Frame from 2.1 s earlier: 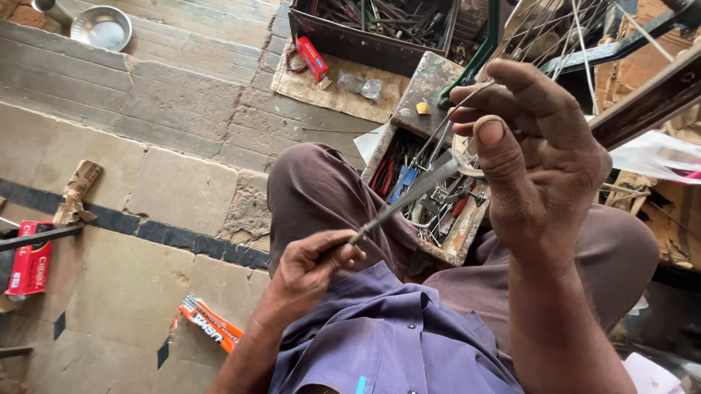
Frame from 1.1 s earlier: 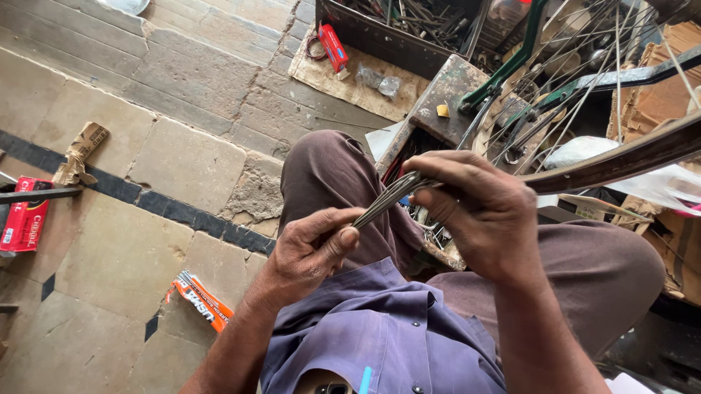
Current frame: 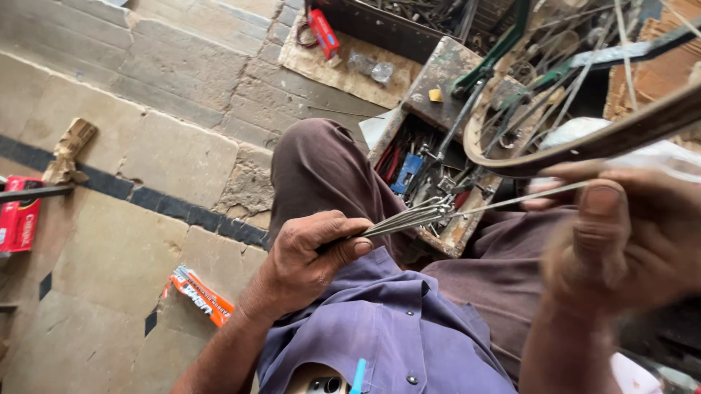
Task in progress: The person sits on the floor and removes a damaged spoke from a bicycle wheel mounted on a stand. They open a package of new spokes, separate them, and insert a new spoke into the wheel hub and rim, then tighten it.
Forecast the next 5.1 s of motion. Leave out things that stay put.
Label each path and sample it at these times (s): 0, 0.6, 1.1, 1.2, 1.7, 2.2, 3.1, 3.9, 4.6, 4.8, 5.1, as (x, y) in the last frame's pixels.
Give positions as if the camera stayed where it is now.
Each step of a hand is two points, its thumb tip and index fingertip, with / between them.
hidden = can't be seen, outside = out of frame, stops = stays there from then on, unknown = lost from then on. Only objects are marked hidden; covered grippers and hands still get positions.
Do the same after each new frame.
large tied bundle of steel spokes: (372, 231) (284, 177) (282, 186) (283, 184) (281, 181) (283, 181) (275, 178) (246, 174) (247, 155) (248, 156) (256, 156)
small bunch of loose steel spokes: (509, 201) outside (661, 162) (636, 151) (542, 109) (553, 97) hidden hidden hidden (337, 131) (345, 126)
left hand: (371, 246)/(373, 229) (288, 168)/(298, 161) (282, 164)/(295, 162) (282, 161)/(296, 160) (277, 154)/(295, 154) (280, 154)/(297, 155) (279, 149)/(293, 151) (233, 156)/(246, 145) (213, 124)/(227, 105) (214, 125)/(227, 105) (227, 127)/(239, 108)
right hand: (577, 200)/(587, 173) outside outside (695, 110)/(680, 100) (519, 125)/(523, 102) (522, 125)/(524, 106) (493, 115)/(494, 100) unknown

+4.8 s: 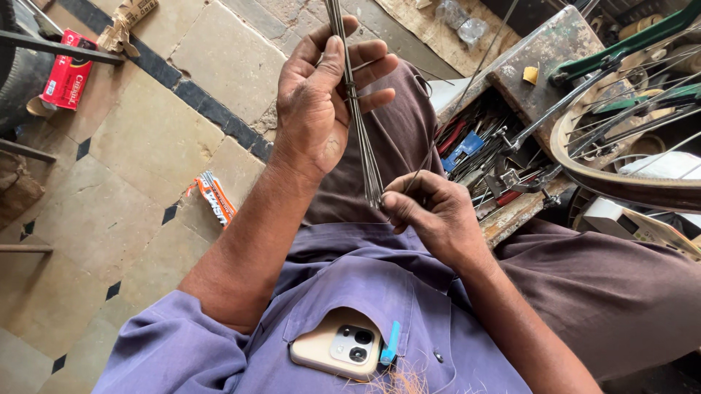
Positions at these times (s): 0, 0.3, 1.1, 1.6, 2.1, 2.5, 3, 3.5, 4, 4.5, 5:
large tied bundle of steel spokes: (353, 93) (361, 96) (386, 86) (346, 107) (352, 150) (217, 138) (219, 81) (226, 79) (228, 75) (246, 66) (250, 72)
small bunch of loose steel spokes: (460, 98) (470, 96) (530, 99) (552, 92) (485, 94) (545, 56) outside outside (360, 25) (333, 59) (305, 76)
left hand: (331, 41)/(352, 22) (344, 50)/(364, 30) (391, 114)/(388, 75) (354, 132)/(344, 97) (341, 160)/(365, 122) (232, 131)/(226, 106) (222, 89)/(233, 62) (229, 84)/(242, 58) (233, 82)/(244, 54) (247, 74)/(258, 45) (259, 79)/(264, 50)
right hand: (389, 197)/(388, 189) (386, 204)/(389, 186) (407, 201)/(401, 192) (431, 176)/(423, 170) (423, 120)/(420, 107) (697, 25)/(657, 41) (424, 76)/(413, 89) (409, 80)/(415, 72) (418, 70)/(420, 66) (331, 174)/(328, 161) (318, 193)/(319, 170)

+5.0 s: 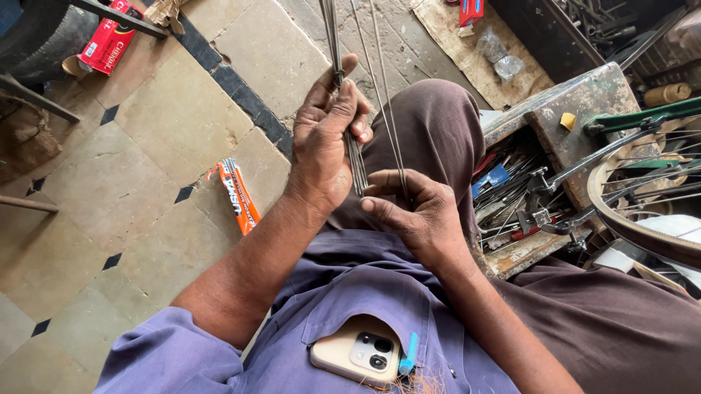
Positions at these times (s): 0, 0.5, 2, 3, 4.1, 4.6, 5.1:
large tied bundle of steel spokes: (338, 79) (348, 88) (406, 134) (389, 199) (334, 139) (327, 126) (319, 121)
small bunch of loose steel spokes: (383, 93) (406, 103) (450, 108) (666, 5) outside (519, 141) (470, 79)
left hand: (348, 87)/(355, 61) (362, 97)/(360, 63) (410, 144)/(417, 140) (380, 213)/(390, 196) (328, 156)/(343, 146) (326, 139)/(343, 128) (317, 132)/(336, 122)
right hand: (369, 205)/(372, 182) (393, 194)/(383, 183) (405, 191)/(399, 187) (560, 110)/(527, 92) outside/(686, 83) (507, 126)/(489, 131) (470, 134)/(460, 130)

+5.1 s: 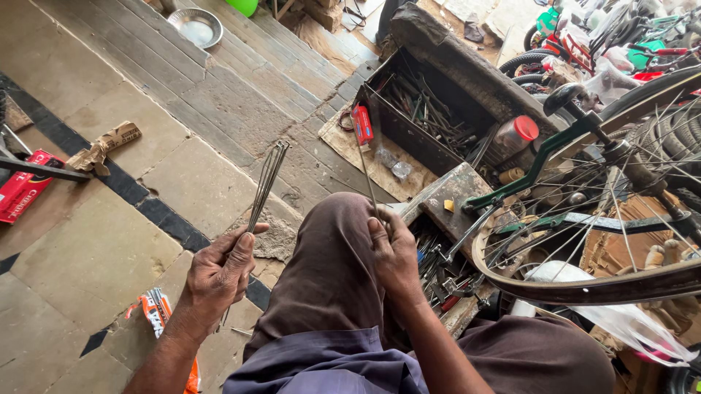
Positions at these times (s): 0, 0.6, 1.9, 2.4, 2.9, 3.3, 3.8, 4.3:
large tied bundle of steel spokes: (250, 230) (240, 225) (254, 187) (273, 187) (283, 191) (287, 187) (286, 197) (295, 204)
small bunch of loose steel spokes: (367, 181) (423, 208) (325, 188) (342, 180) (325, 187) (332, 189) (326, 200) (324, 204)
left hand: (250, 240)/(266, 228) (239, 230)/(259, 220) (243, 177)/(268, 156) (261, 180)/(290, 162) (271, 184)/(303, 169) (302, 201)/(304, 175) (302, 216)/(294, 187) (311, 223)/(310, 200)
right hand: (376, 220)/(369, 218) (373, 227)/(370, 224) (319, 276)/(316, 267) (329, 265)/(318, 263) (321, 281)/(313, 275) (327, 273)/(322, 268) (325, 272)/(320, 267) (320, 281)/(321, 278)

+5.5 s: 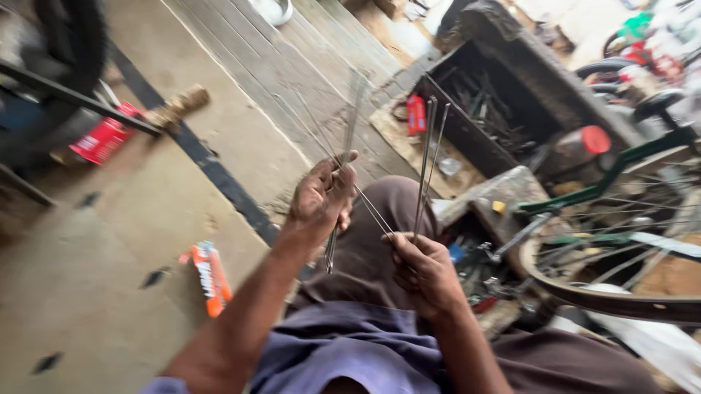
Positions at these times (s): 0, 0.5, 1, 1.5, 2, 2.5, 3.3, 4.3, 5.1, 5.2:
large tied bundle of steel spokes: (343, 175) (350, 171) (358, 201) (380, 225) (342, 233) (273, 267) hidden hidden hidden hidden
small bunch of loose steel spokes: (425, 170) (414, 211) (661, 154) (430, 139) (620, 192) (483, 214) (387, 185) (534, 238) (521, 294) (518, 297)
left hand: (350, 173)/(357, 163) (357, 167)/(369, 174) (375, 192)/(368, 197) (399, 226)/(395, 215) (348, 238)/(349, 219) (281, 260)/(278, 271) (390, 178)/(396, 160) (407, 207)/(377, 188) (433, 180)/(482, 215) (438, 181)/(490, 218)
right hand: (401, 237)/(387, 239) (395, 232)/(386, 232) (575, 182)/(546, 191) (413, 204)/(414, 188) (687, 188)/(664, 195) (483, 208)/(467, 213) (414, 239)/(396, 237) (511, 256)/(510, 249) (460, 273)/(466, 263) (457, 276)/(463, 266)

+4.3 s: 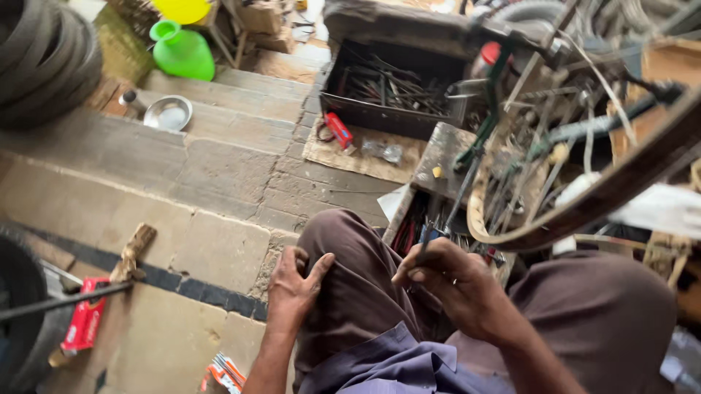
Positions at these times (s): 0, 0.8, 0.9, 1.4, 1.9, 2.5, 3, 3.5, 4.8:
small bunch of loose steel spokes: (425, 243) (449, 299) (450, 301) (576, 293) (561, 305) (491, 281) (494, 279) (486, 269) (460, 281)
left hand: (332, 259)/(303, 255) (312, 245)/(371, 249) (313, 246)/(376, 250) (398, 296)/(403, 276) (404, 297)/(409, 280) (410, 306)/(412, 295) (416, 311)/(419, 300) (412, 312)/(416, 298) (410, 314)/(416, 301)
right hand: (415, 273)/(410, 268) (379, 318)/(376, 309) (379, 322)/(376, 312) (444, 293)/(453, 283) (442, 301)/(447, 287) (431, 305)/(431, 294) (433, 304)/(433, 290) (429, 305)/(429, 292) (420, 312)/(423, 302)

